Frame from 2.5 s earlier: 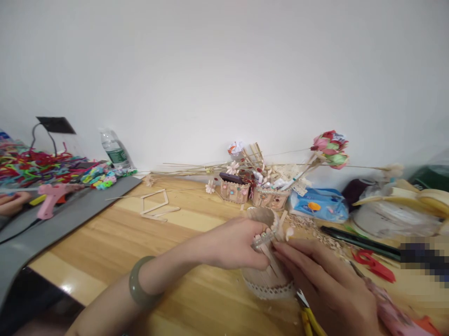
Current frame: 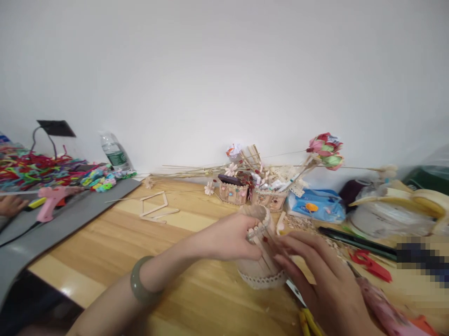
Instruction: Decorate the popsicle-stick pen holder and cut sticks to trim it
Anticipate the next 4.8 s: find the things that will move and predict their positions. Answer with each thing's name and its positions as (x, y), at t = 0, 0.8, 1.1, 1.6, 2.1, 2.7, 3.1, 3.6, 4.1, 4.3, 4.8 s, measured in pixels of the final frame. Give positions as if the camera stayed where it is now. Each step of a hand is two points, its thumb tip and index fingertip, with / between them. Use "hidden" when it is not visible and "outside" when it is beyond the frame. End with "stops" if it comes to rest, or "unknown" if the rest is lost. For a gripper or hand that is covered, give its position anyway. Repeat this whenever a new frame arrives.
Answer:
popsicle-stick pen holder with lace trim: (260, 249) (266, 254) (266, 253) (265, 253) (266, 252) (268, 252) (267, 251) (267, 252) (269, 262) stops
left hand: (261, 255)/(271, 250) (273, 243)/(279, 244) (272, 244)/(280, 247) (272, 245)/(279, 245) (272, 242)/(277, 245) (268, 258)/(278, 250) (274, 239)/(280, 244) (277, 237)/(283, 243) (273, 226)/(272, 251) (274, 230)/(266, 252) (275, 231)/(265, 253)
right hand: (280, 257)/(276, 239) (263, 269)/(277, 223) (264, 270)/(278, 223) (263, 270)/(276, 223) (262, 270)/(277, 224) (264, 267)/(280, 222) (264, 266)/(279, 222) (263, 267)/(277, 222) (285, 254)/(276, 250) (283, 256)/(276, 249) (286, 259)/(274, 249)

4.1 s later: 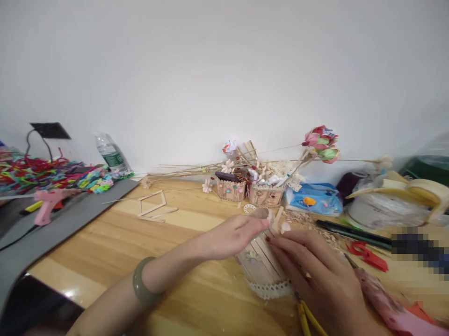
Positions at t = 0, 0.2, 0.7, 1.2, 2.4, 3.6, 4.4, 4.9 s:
popsicle-stick pen holder with lace trim: (266, 256) (266, 257) (265, 258) (267, 259) (267, 258) (281, 256) (261, 229) (272, 207)
left hand: (269, 220)/(269, 245) (270, 225)/(262, 247) (270, 225)/(261, 247) (268, 224)/(261, 246) (266, 228)/(261, 248) (279, 233)/(275, 244) (245, 185)/(255, 208) (234, 207)/(237, 200)
right hand: (281, 247)/(272, 244) (279, 250)/(272, 243) (282, 252)/(270, 243) (284, 246)/(276, 242) (283, 248)/(272, 245) (311, 228)/(306, 215) (281, 246)/(283, 214) (312, 227)/(293, 198)

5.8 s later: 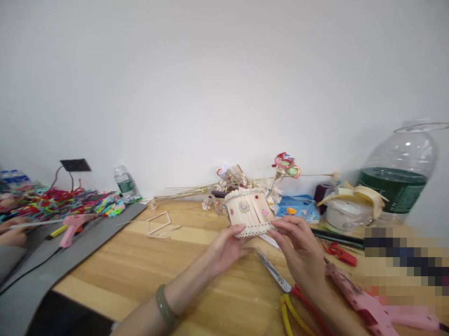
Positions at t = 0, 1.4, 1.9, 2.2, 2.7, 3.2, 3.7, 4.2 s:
popsicle-stick pen holder with lace trim: (250, 213) (246, 202) (247, 209) (252, 214) (271, 239) (248, 235) (244, 235) (240, 232)
pink and green artificial flowers: (286, 166) (286, 166) (286, 166) (286, 166) (286, 166) (286, 166) (263, 155) (282, 163)
left hand: (244, 226)/(251, 221) (248, 223)/(262, 205) (248, 223)/(249, 205) (249, 229)/(246, 212) (257, 261)/(266, 226) (232, 249)/(247, 228) (227, 254)/(241, 228) (231, 248)/(238, 223)

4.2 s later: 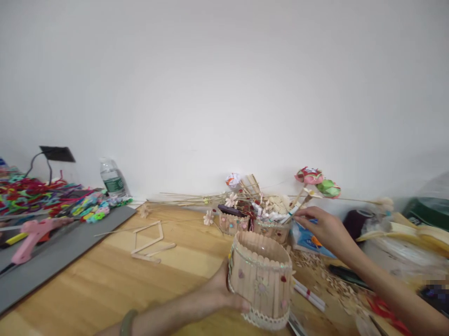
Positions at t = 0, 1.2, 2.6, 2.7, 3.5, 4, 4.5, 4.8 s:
popsicle-stick pen holder with lace trim: (260, 279) (252, 260) (238, 267) (238, 267) (270, 300) (264, 295) (234, 268) (231, 265)
left hand: (250, 313)/(252, 257) (239, 276)/(250, 275) (196, 264)/(194, 239) (200, 270)/(203, 251) (294, 300)/(270, 292) (280, 284)/(266, 285) (262, 287)/(254, 260) unknown
right hand: (296, 217)/(294, 218) (287, 314)/(282, 310) outside outside outside/(304, 276) outside/(302, 279) outside/(372, 333) outside

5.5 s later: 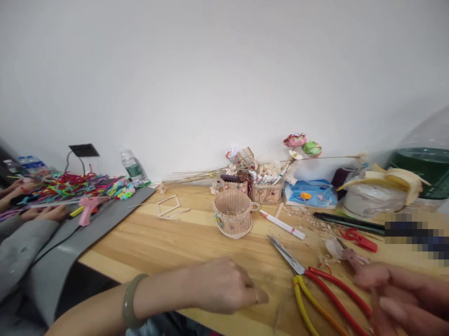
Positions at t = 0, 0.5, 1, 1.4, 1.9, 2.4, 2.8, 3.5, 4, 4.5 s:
bunch of white markers: (265, 178) (265, 178) (265, 178) (266, 181) (270, 179) (263, 171) (262, 166) (253, 155) (233, 195) (233, 201)
left hand: (250, 297)/(261, 303) (231, 186)/(240, 189) (217, 172)/(222, 178) (257, 180)/(257, 174) (264, 185)/(263, 172) (263, 167)/(264, 165) (265, 154)/(264, 156) (256, 141)/(257, 141) (235, 181)/(235, 183) (229, 168)/(233, 172)

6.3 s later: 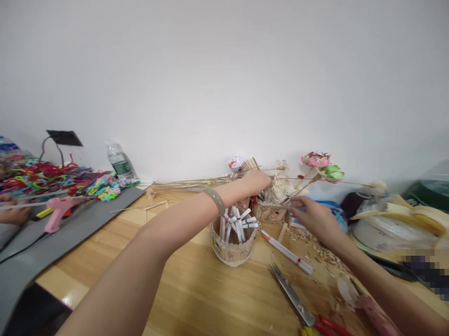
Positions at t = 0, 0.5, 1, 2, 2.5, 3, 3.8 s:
pair of white markers: hidden (260, 187) (256, 168) (234, 216) hidden hidden hidden
single white marker: (286, 203) (286, 197) (301, 189) hidden hidden hidden hidden
bunch of long dried flower stems: (240, 177) (240, 177) (240, 177) (240, 177) (240, 174) (240, 172) (237, 166)
right hand: (292, 208)/(290, 203) (285, 193)/(291, 193) (316, 177)/(313, 173) (259, 192)/(263, 188) (259, 189)/(263, 183) (257, 192)/(261, 186) (255, 189)/(258, 181)

